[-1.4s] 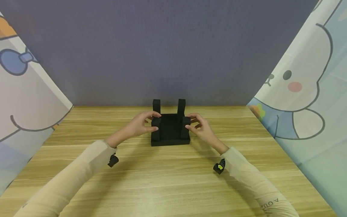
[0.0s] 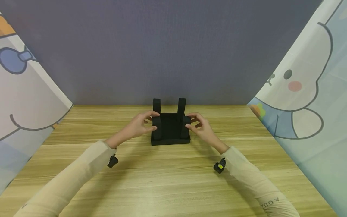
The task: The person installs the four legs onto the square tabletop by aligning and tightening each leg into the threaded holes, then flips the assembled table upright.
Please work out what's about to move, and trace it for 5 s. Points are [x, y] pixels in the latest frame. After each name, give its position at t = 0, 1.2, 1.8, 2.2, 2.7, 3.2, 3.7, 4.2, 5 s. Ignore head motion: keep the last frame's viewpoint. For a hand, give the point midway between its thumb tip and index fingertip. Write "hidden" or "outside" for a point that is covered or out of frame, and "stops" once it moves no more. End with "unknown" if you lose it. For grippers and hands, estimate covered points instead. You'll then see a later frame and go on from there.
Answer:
black table leg with threaded end: [157, 128] [156, 128] [156, 127] [156, 127] [156, 128] [156, 128] [156, 122] [156, 116] [156, 109]
left hand: [157, 123] [157, 123] [156, 122] [153, 123] [152, 128] [152, 128] [151, 120] [150, 113] [151, 109]
right hand: [187, 122] [187, 121] [187, 121] [188, 123] [186, 130] [187, 130] [188, 124] [189, 118] [189, 110]

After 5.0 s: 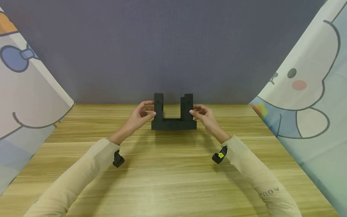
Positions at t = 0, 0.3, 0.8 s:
black table leg with threaded end: [158, 108] [159, 104] [159, 101]
right hand: [191, 109] [191, 106] [191, 102]

